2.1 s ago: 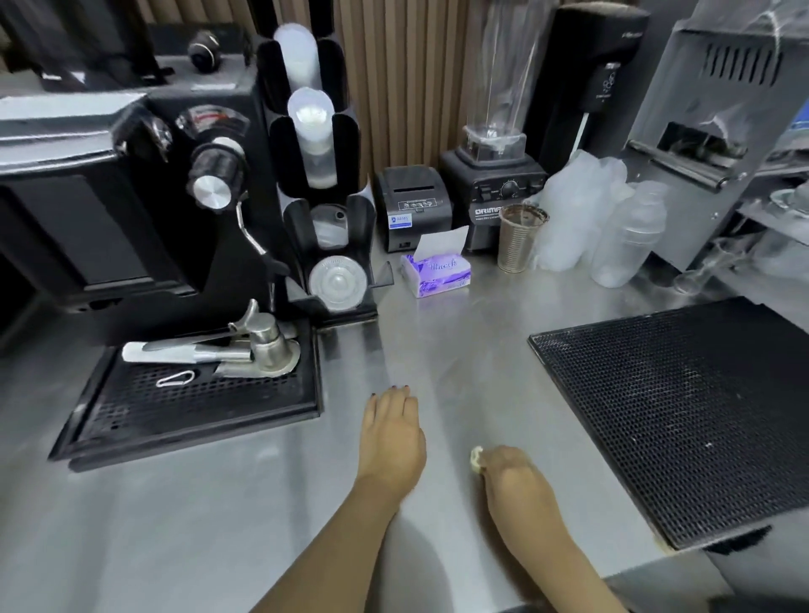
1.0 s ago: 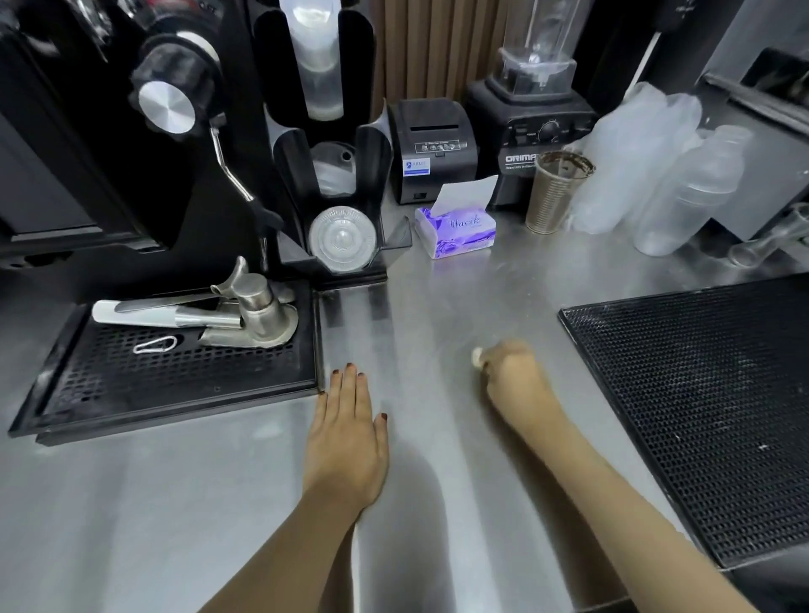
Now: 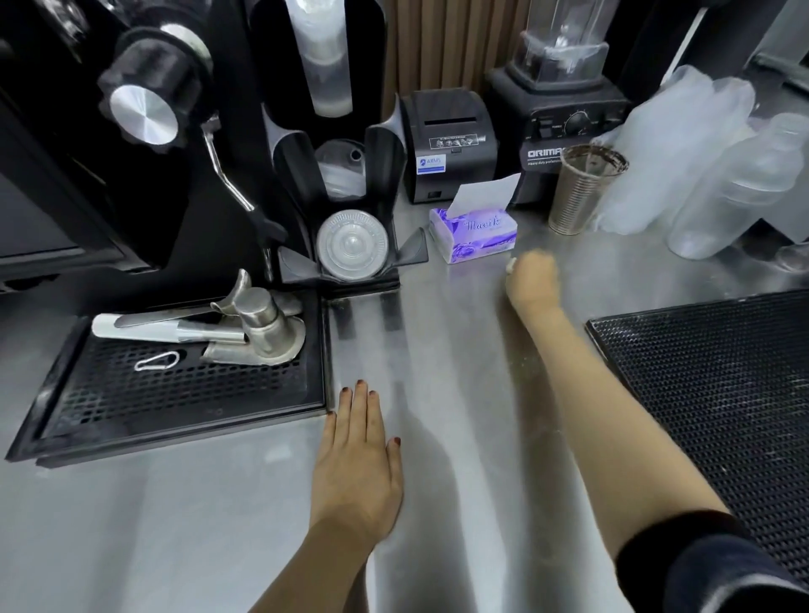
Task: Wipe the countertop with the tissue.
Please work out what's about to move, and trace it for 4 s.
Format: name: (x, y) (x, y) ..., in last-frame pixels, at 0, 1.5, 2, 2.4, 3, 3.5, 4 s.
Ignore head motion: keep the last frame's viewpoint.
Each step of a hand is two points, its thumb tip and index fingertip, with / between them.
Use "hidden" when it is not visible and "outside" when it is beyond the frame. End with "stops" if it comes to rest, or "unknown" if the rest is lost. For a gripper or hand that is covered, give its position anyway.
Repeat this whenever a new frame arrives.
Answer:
crumpled white tissue: (511, 265) (432, 410) (425, 388) (452, 391) (430, 567) (531, 612) outside
left hand: (386, 440)/(367, 380) (210, 550)/(211, 461) (210, 548)/(212, 460) (210, 547)/(211, 459) (224, 518)/(211, 459) (267, 561)/(239, 490) outside/(282, 549)
right hand: (522, 269)/(524, 277) (451, 434)/(442, 441) (448, 404)/(442, 419) (472, 420)/(460, 425) (451, 605)/outside outside outside

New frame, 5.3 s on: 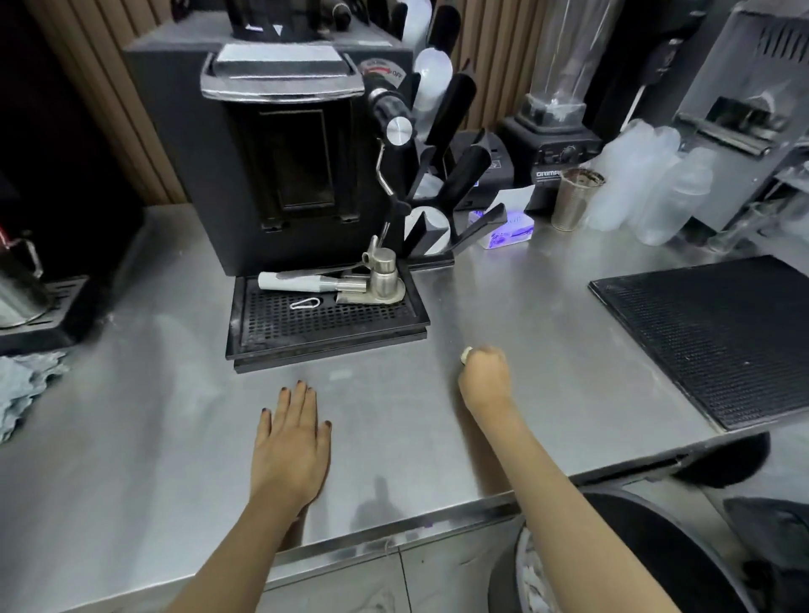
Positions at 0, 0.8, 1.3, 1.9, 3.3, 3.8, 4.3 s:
crumpled white tissue: (466, 355) (455, 398) (413, 403) (513, 371) (516, 423) (444, 463) (462, 464)
left hand: (322, 412)/(307, 377) (319, 418)/(305, 379) (317, 418)/(305, 378) (293, 418)/(283, 382) (293, 415)/(284, 381) (293, 419)/(281, 385) (407, 436)/(394, 395)
right hand: (479, 368)/(467, 375) (456, 417)/(455, 417) (421, 436)/(420, 430) (523, 386)/(522, 394) (535, 441)/(530, 452) (455, 476)/(453, 492) (444, 539)/(453, 511)

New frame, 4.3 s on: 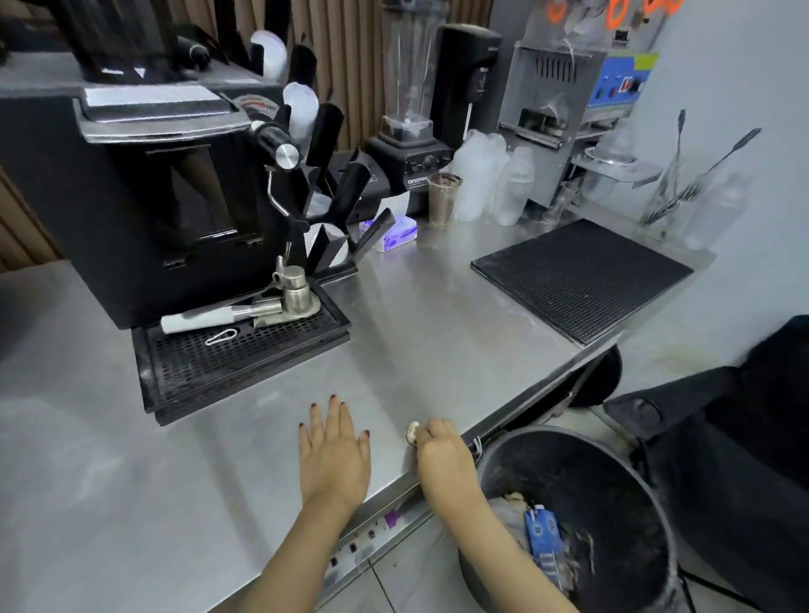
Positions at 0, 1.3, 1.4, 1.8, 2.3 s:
crumpled white tissue: (413, 432) (432, 365) (442, 388) (494, 380) (527, 379)
left hand: (360, 424)/(339, 393) (396, 380)/(372, 356) (396, 380)/(372, 356) (404, 382)/(383, 359) (472, 382)/(460, 353)
right hand: (415, 500)/(417, 472) (445, 372)/(444, 372) (456, 418)/(456, 409) (494, 433)/(503, 412) (542, 408)/(541, 404)

